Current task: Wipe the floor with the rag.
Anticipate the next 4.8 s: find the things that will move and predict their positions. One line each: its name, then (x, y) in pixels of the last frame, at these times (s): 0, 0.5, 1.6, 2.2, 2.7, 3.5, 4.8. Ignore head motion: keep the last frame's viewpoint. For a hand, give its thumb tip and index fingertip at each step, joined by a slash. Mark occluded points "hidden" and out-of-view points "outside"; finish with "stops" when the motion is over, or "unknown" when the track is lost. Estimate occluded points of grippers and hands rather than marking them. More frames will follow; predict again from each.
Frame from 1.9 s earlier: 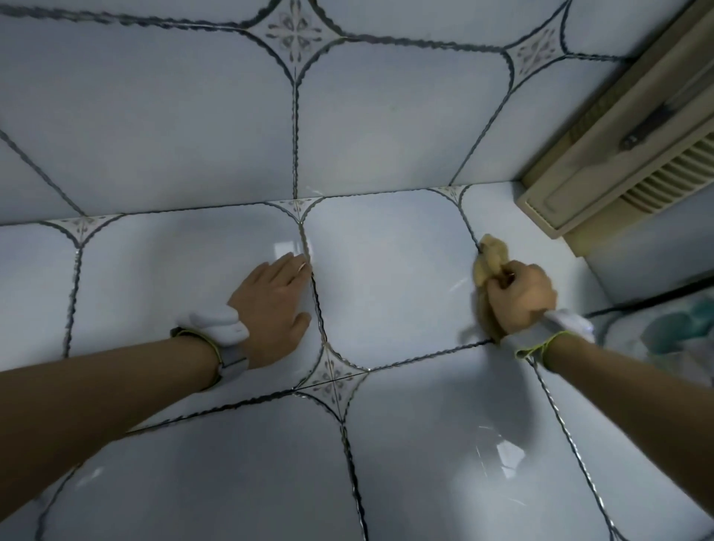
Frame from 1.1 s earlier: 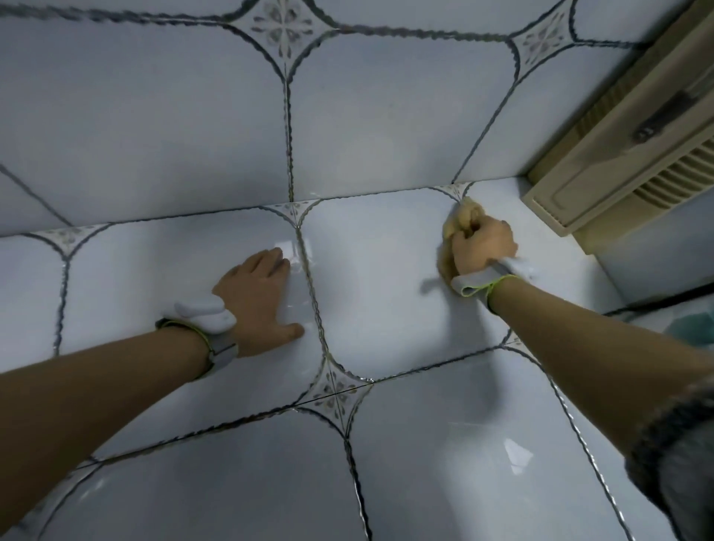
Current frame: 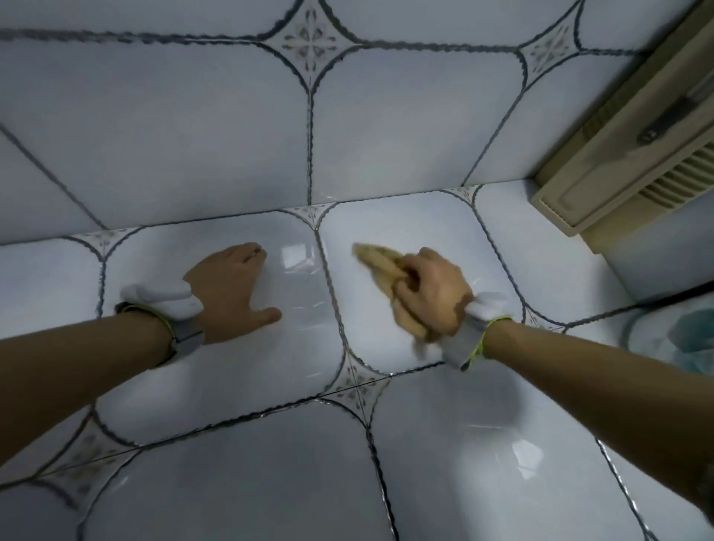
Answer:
yellow-brown cloth rag: (390, 279) (188, 246) (416, 296) (362, 334) (414, 311) (130, 305) (254, 280)
left hand: (284, 307)/(263, 240) (85, 412)/(42, 340) (266, 391)/(259, 310) (271, 398)/(247, 308) (271, 397)/(248, 309) outside (72, 368)/(74, 324)
right hand: (400, 282)/(399, 274) (193, 246)/(198, 242) (429, 302)/(428, 297) (376, 342)/(374, 330) (425, 312)/(422, 299) (148, 326)/(147, 295) (265, 282)/(274, 280)

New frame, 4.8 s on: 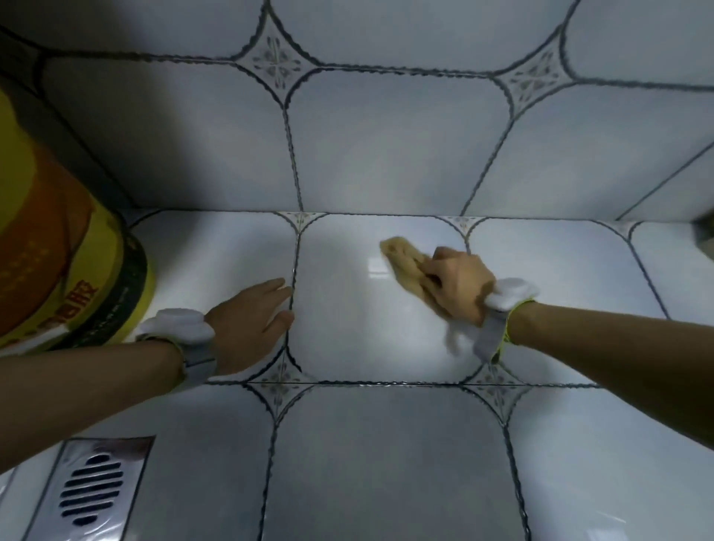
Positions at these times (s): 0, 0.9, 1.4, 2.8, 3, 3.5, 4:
yellow-brown cloth rag: (412, 272) (535, 199) (521, 295) (410, 277) (461, 272) (518, 240) (500, 250)
left hand: (291, 308)/(289, 277) (504, 198)/(494, 192) (516, 193)/(532, 195) (369, 307)/(385, 277) (389, 307)/(401, 283) (383, 308)/(386, 273) (299, 319)/(306, 284)
right hand: (423, 275)/(427, 275) (594, 218)/(570, 222) (579, 222)/(559, 222) (411, 299)/(404, 284) (472, 284)/(467, 279) (521, 248)/(517, 247) (506, 241)/(509, 235)

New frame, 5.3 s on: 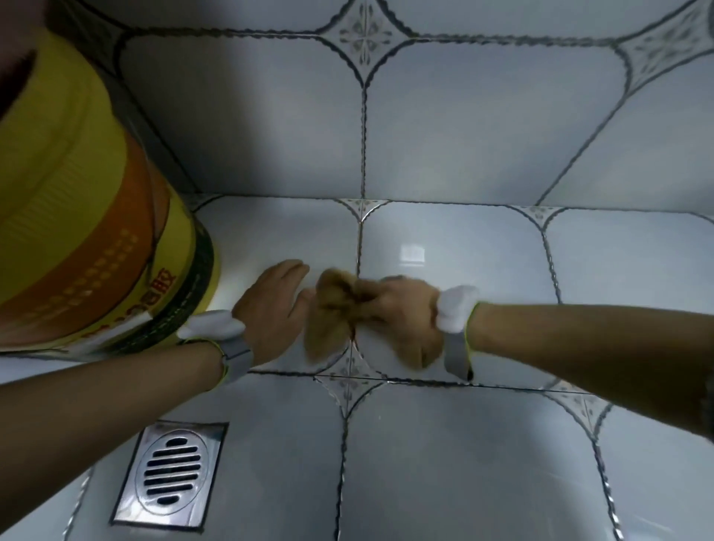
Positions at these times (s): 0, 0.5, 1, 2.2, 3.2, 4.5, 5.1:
yellow-brown cloth rag: (338, 309) (396, 383) (501, 383) (672, 373) (467, 231) (581, 421) (409, 447)
left hand: (313, 287)/(304, 262) (384, 290)/(383, 256) (466, 295)/(466, 258) (520, 322)/(515, 281) (344, 436)/(334, 383) (507, 435)/(524, 390) (317, 498)/(325, 428)
right hand: (368, 323)/(346, 315) (457, 409)/(427, 400) (554, 397)/(535, 398) (698, 406)/(674, 395) (471, 255)/(456, 244) (607, 457)/(592, 433) (431, 467)/(416, 449)

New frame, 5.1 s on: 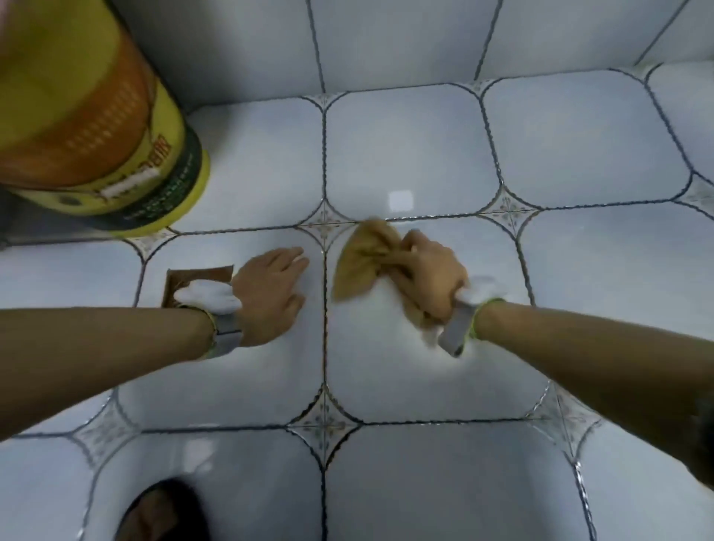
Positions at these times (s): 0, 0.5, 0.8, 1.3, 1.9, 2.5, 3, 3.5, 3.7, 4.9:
yellow-brown cloth rag: (371, 257) (376, 379) (538, 270) (686, 313) outside outside (607, 224) (570, 352) outside (335, 257)
left hand: (304, 289)/(305, 248) (334, 316)/(343, 274) (389, 303)/(401, 262) (437, 317)/(451, 277) (513, 359)/(511, 279) (510, 355)/(506, 274) (445, 357)/(448, 283) (477, 372)/(482, 288) (477, 372)/(480, 289) (258, 379)/(251, 299)
right hand: (389, 267)/(378, 260) (415, 395)/(404, 391) (532, 285)/(525, 277) (695, 320)/(701, 311) outside outside (611, 240)/(602, 229) (591, 387)/(586, 364) outside (347, 273)/(348, 268)

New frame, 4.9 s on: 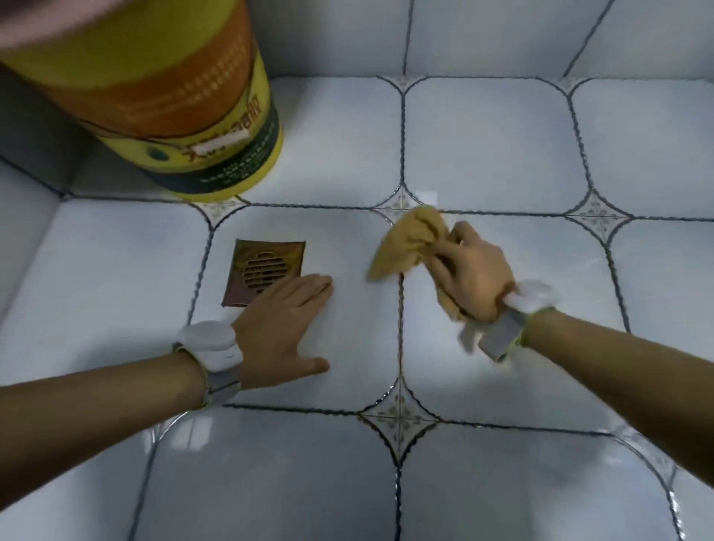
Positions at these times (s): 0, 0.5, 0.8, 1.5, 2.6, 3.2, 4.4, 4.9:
yellow-brown cloth rag: (417, 242) (322, 388) (335, 200) (269, 240) (324, 242) (355, 348) (74, 428) (64, 241)
left hand: (338, 359)/(333, 275) (293, 323)/(277, 259) (231, 328)/(205, 269) (200, 353)/(172, 306) (206, 367)/(191, 307) (252, 383)/(242, 310) (53, 345)/(23, 318) (1, 368)/outside
right hand: (430, 260)/(429, 255) (366, 386)/(353, 377) (340, 218)/(340, 213) (270, 256)/(275, 252) (337, 254)/(338, 247) (379, 357)/(379, 352) (122, 444)/(113, 438) (63, 254)/(60, 246)

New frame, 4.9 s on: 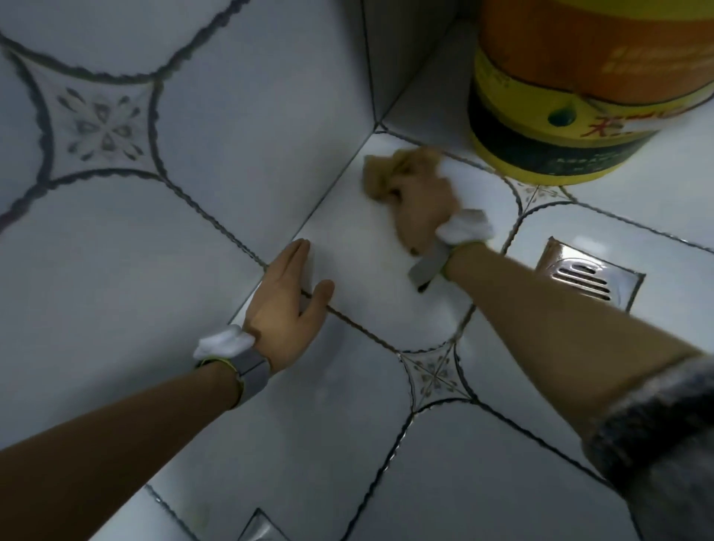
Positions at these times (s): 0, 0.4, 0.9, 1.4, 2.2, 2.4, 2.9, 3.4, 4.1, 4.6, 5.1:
yellow-brown cloth rag: (390, 175) (380, 186) (456, 377) (684, 387) outside outside outside outside outside outside outside
left hand: (328, 278)/(303, 240) (332, 278)/(314, 238) (456, 297)/(445, 250) (673, 356)/(684, 302) outside outside outside outside outside outside outside
right hand: (388, 188)/(380, 178) (395, 196)/(391, 189) (492, 407)/(488, 403) (668, 435)/(673, 444) outside outside outside outside outside outside outside

